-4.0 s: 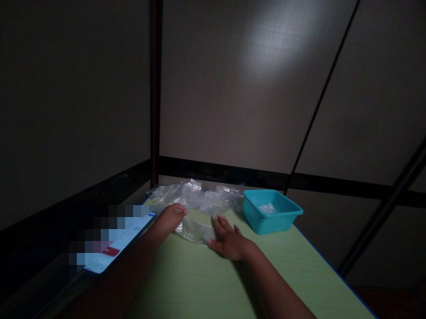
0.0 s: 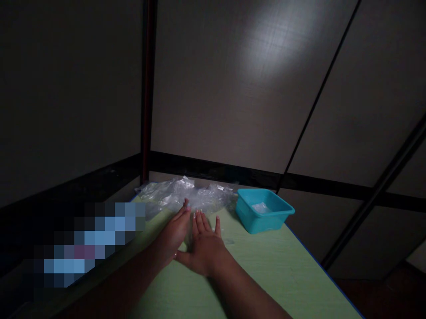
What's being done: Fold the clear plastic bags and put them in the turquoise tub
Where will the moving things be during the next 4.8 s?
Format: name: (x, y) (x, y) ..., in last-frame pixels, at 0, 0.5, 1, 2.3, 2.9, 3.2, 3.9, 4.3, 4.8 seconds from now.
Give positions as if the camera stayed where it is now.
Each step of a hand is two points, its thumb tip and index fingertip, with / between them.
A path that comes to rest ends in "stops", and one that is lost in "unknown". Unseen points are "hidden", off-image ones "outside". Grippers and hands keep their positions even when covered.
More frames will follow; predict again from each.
clear plastic bag: (203, 232) (205, 232) (207, 231) (210, 232) (211, 237) (211, 238) (211, 240) stops
right hand: (179, 253)/(193, 213) (215, 208)/(212, 218) (216, 207)/(212, 225) (216, 219)/(218, 229) (223, 229)/(225, 236) (224, 232)/(227, 239) (225, 240)/(230, 247) (227, 245)/(233, 249) (226, 247)/(232, 249)

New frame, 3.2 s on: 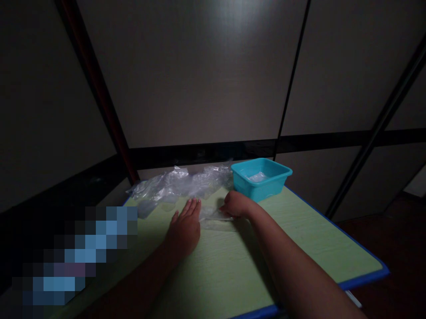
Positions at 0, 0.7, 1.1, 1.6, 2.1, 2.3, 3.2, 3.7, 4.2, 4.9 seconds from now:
clear plastic bag: (211, 219) (211, 220) (211, 221) (213, 221) (217, 223) (218, 222) (219, 222) (219, 222) (218, 221) (215, 224)
left hand: (196, 222)/(201, 201) (192, 223)/(203, 201) (192, 224)/(204, 203) (202, 222)/(207, 202) (212, 226)/(216, 208) (209, 220)/(212, 204) (208, 224)/(216, 209) stops
right hand: (223, 210)/(227, 215) (225, 217)/(230, 223) (227, 221)/(234, 223) (227, 223)/(234, 223) (229, 222)/(233, 222) (230, 223)/(233, 223) (232, 224)/(234, 224) (226, 216)/(232, 219) (217, 193)/(220, 210) (219, 218)/(224, 234)

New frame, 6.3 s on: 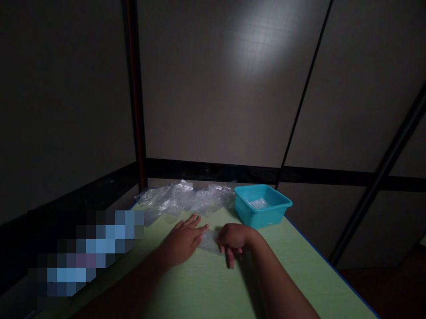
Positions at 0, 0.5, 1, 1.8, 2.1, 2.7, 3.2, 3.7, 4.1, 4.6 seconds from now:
clear plastic bag: (209, 242) (205, 232) (204, 229) (205, 235) (205, 234) (204, 234) (204, 232) (200, 222) (199, 219) (205, 232)
left hand: (203, 237)/(210, 227) (201, 240)/(202, 223) (193, 235)/(198, 220) (191, 228)/(195, 223) (188, 228)/(188, 230) (191, 242)/(193, 243) (192, 241)/(203, 240) unknown
right hand: (221, 244)/(223, 254) (215, 212)/(214, 207) (197, 231)/(198, 217) (213, 227)/(217, 213) unknown

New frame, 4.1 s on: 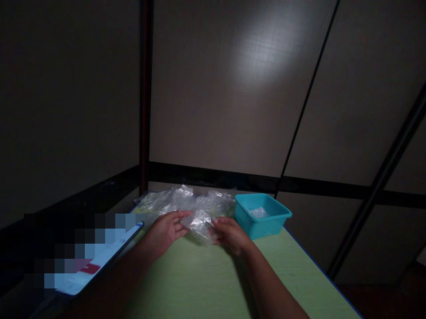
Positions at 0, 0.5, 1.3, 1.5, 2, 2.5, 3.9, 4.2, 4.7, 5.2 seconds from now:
clear plastic bag: (201, 226) (206, 239) (203, 247) (203, 247) (204, 247) (205, 247) (189, 242) stops
left hand: (184, 213)/(190, 211) (187, 219)/(190, 223) (201, 245)/(204, 228) (200, 249)/(204, 229) (200, 249)/(206, 233) (197, 246)/(207, 233) unknown
right hand: (215, 220)/(212, 226) (214, 226)/(217, 230) (211, 257)/(212, 244) (212, 260)/(213, 249) (213, 242)/(212, 243) (218, 243)/(208, 232) (195, 246)/(198, 226) unknown

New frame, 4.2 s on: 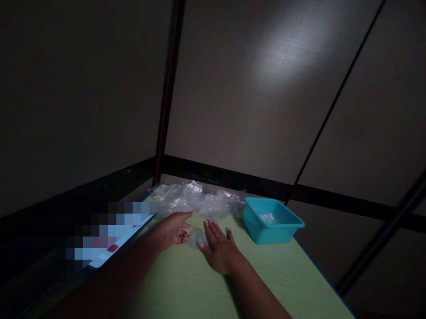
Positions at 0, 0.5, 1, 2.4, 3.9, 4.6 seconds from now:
clear plastic bag: (198, 238) (198, 238) (196, 239) (197, 237) (209, 240) (209, 240)
left hand: (192, 211)/(192, 220) (198, 231)/(195, 231) (193, 232)/(191, 235) (196, 224)/(192, 232) (207, 226)/(203, 227) (208, 244)/(212, 223)

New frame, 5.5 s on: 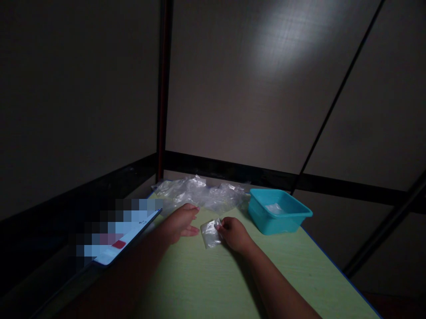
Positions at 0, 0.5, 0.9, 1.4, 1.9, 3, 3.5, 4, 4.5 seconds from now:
clear plastic bag: (211, 234) (211, 235) (210, 236) (212, 236) (212, 238) (210, 239) (209, 240) stops
left hand: (201, 207)/(198, 210) (202, 209)/(199, 212) (212, 236)/(211, 221) (209, 251)/(213, 227) (209, 253)/(212, 228) (204, 225)/(200, 228) (201, 221)/(202, 224) (212, 250)/(207, 229) (208, 260)/(206, 235)
right hand: (218, 226)/(221, 232) (217, 227)/(220, 233) (217, 229)/(220, 234) (220, 227)/(222, 235) (219, 233)/(222, 238) (217, 230)/(222, 236) (216, 235)/(216, 227) (216, 239)/(214, 230) (216, 240)/(214, 234)

